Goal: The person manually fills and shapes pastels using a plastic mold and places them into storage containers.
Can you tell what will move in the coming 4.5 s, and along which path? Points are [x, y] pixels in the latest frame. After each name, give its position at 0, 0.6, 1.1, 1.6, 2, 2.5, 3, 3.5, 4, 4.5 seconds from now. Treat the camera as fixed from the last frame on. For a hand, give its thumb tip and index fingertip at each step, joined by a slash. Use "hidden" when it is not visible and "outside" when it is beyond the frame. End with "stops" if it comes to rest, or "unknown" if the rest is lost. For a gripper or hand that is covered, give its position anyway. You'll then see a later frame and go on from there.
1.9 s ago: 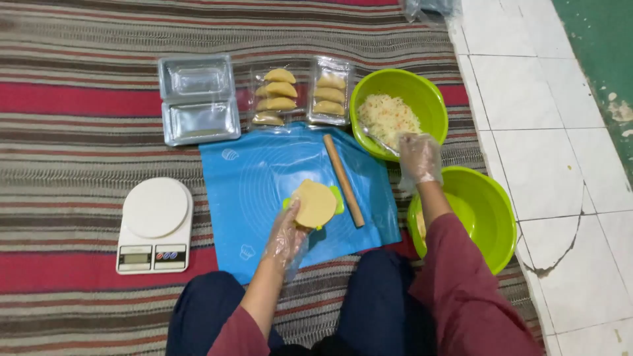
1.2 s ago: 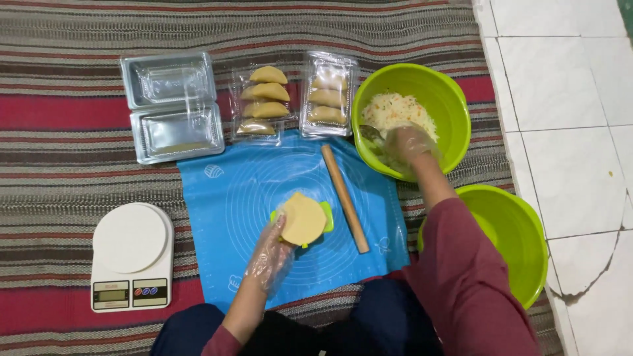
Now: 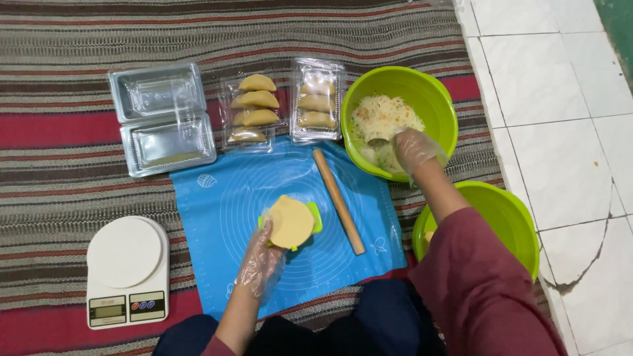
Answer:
metal spoon: [384, 142] [374, 146] [375, 146] [385, 146] [391, 138] [365, 126] [389, 141] [375, 156] [380, 153] [399, 139]
right hand: [405, 149]/[407, 152] [385, 160]/[391, 160] [391, 164]/[394, 161] [398, 155]/[400, 154] [405, 152]/[408, 151] [383, 139]/[387, 130] [404, 164]/[407, 160] [393, 163]/[396, 161] [396, 162]/[392, 167] [415, 147]/[416, 158]

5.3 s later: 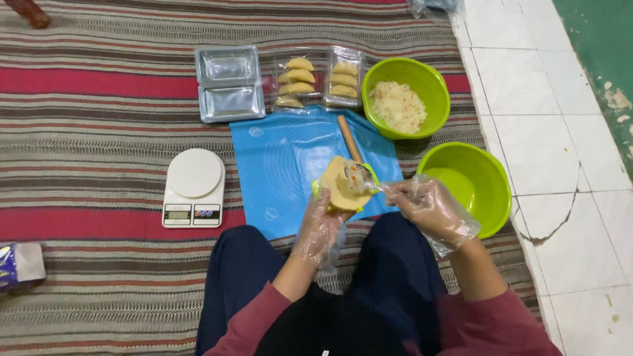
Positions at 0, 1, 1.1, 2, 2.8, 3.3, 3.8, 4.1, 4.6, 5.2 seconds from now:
lime green pastel mold lined with dough: [343, 186] [355, 241] [358, 245] [364, 215] [312, 154] [308, 157] stops
metal spoon: [369, 184] [381, 251] [378, 252] [389, 231] [401, 116] [388, 121] [390, 117] [391, 111] [384, 112] [387, 115]
left hand: [330, 180]/[338, 173] [324, 257]/[346, 231] [329, 259]/[342, 233] [332, 227]/[354, 203] [286, 158]/[302, 155] [286, 157]/[296, 155] [286, 155]/[295, 152] [287, 152]/[299, 151] [288, 155]/[294, 152] [291, 156]/[296, 153]
right hand: [386, 198]/[387, 192] [413, 279]/[405, 267] [410, 274]/[402, 262] [421, 258]/[412, 244] [411, 132]/[406, 127] [404, 128]/[405, 131] [402, 120]/[403, 126] [403, 115]/[403, 124] [398, 125]/[396, 122] [398, 125]/[405, 121]

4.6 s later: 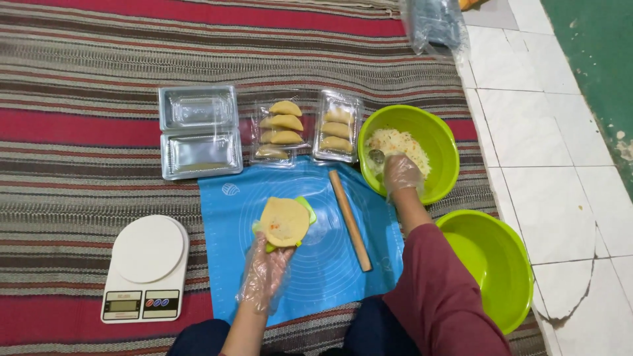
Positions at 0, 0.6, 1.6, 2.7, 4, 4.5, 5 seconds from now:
lime green pastel mold lined with dough: [285, 222] [288, 224] [290, 224] [306, 229] [301, 226] [294, 222] [304, 228]
metal spoon: [379, 158] [385, 174] [379, 175] [345, 223] [348, 216] [386, 169] [398, 191]
left hand: [264, 230]/[273, 219] [267, 234]/[275, 221] [266, 231]/[276, 222] [282, 235]/[293, 225] [277, 234]/[286, 221] [267, 230]/[281, 217] [278, 235]/[288, 222]
right hand: [395, 174]/[392, 170] [397, 184]/[405, 184] [394, 182]/[399, 187] [359, 235]/[359, 238] [353, 238]/[358, 236] [396, 182]/[396, 185] [368, 225]/[371, 221]

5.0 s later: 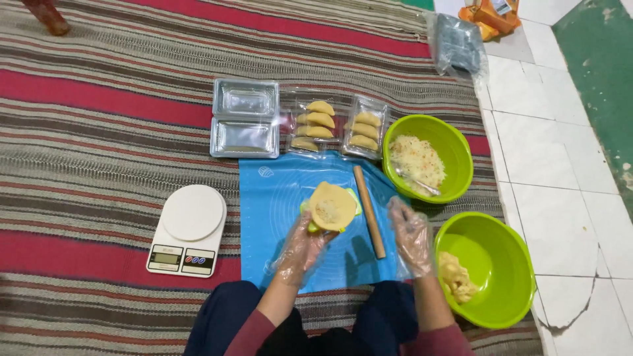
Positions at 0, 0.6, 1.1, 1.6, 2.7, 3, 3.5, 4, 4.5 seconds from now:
lime green pastel mold lined with dough: [331, 208] [371, 300] [436, 303] [508, 320] outside outside outside [418, 350] [415, 301]
left hand: [308, 210]/[316, 202] [312, 300]/[359, 276] [393, 287]/[421, 274] [452, 294]/[469, 278] [372, 354]/[393, 308] outside/[391, 306] [381, 339]/[396, 317] outside/[422, 328] [427, 331]/[420, 293]
right hand: [391, 208]/[391, 207] [406, 297]/[397, 272] [482, 309]/[474, 290] [594, 341]/[568, 320] outside outside outside outside/[437, 343] [404, 328]/[408, 267]

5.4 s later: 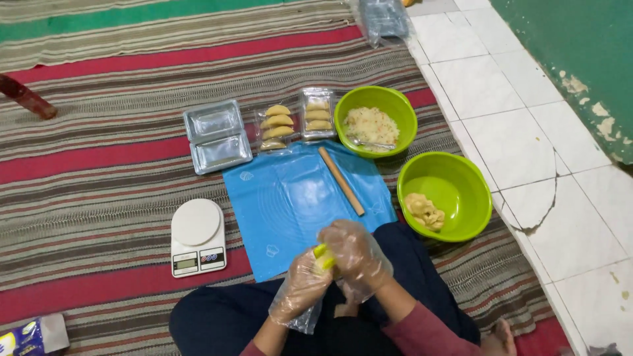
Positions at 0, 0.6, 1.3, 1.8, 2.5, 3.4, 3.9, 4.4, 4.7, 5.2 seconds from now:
lime green pastel mold lined with dough: [325, 256] [297, 240] [280, 230] [324, 202] [308, 214] [328, 231] [340, 266] [345, 281] [331, 293] [325, 289]
green bowl with dough: [444, 196] [445, 193] [430, 167] [420, 200] stops
left hand: [336, 265]/[334, 258] [303, 246]/[299, 225] [283, 238]/[282, 221] [335, 206]/[328, 198] [322, 215]/[320, 205] [336, 241]/[337, 236] [355, 274]/[341, 250] [363, 289]/[348, 263] [347, 295]/[333, 268] [345, 294]/[322, 267]
right hand: [324, 250]/[321, 244] [451, 231]/[462, 229] [461, 195]/[467, 193] [441, 228]/[449, 232] [302, 206]/[302, 194] [341, 213]/[330, 205] [365, 244]/[357, 234] [370, 254]/[367, 247] [348, 268]/[347, 268] [342, 257]/[342, 261]

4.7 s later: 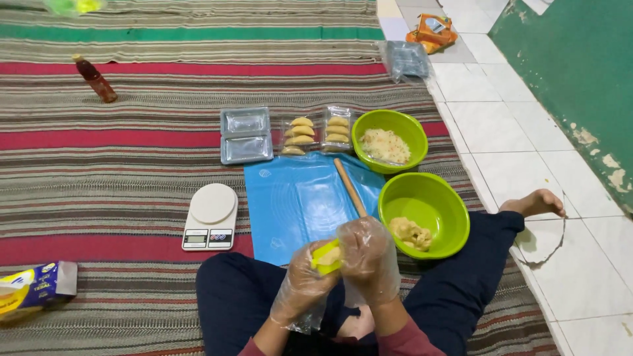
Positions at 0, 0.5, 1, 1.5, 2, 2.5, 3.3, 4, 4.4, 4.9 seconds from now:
lime green pastel mold lined with dough: [328, 257] [323, 247] [318, 207] [304, 204] [301, 199] [307, 202] [305, 190] [314, 200] [310, 198] [305, 200]
left hand: [343, 266]/[334, 242] [341, 255]/[324, 230] [333, 215]/[315, 198] [316, 209]/[303, 202] [305, 198]/[303, 198] [309, 201]/[307, 199] [319, 192]/[311, 188] [322, 209]/[314, 192] [318, 202]/[306, 189] [314, 200]/[302, 190]
right hand: [347, 231]/[346, 232] [343, 219]/[343, 224] [341, 187]/[333, 192] [318, 184]/[316, 187] [323, 178]/[314, 191] [333, 180]/[320, 193] [301, 190]/[305, 190] [322, 187]/[320, 188] [325, 181]/[323, 183] [320, 194]/[325, 196]

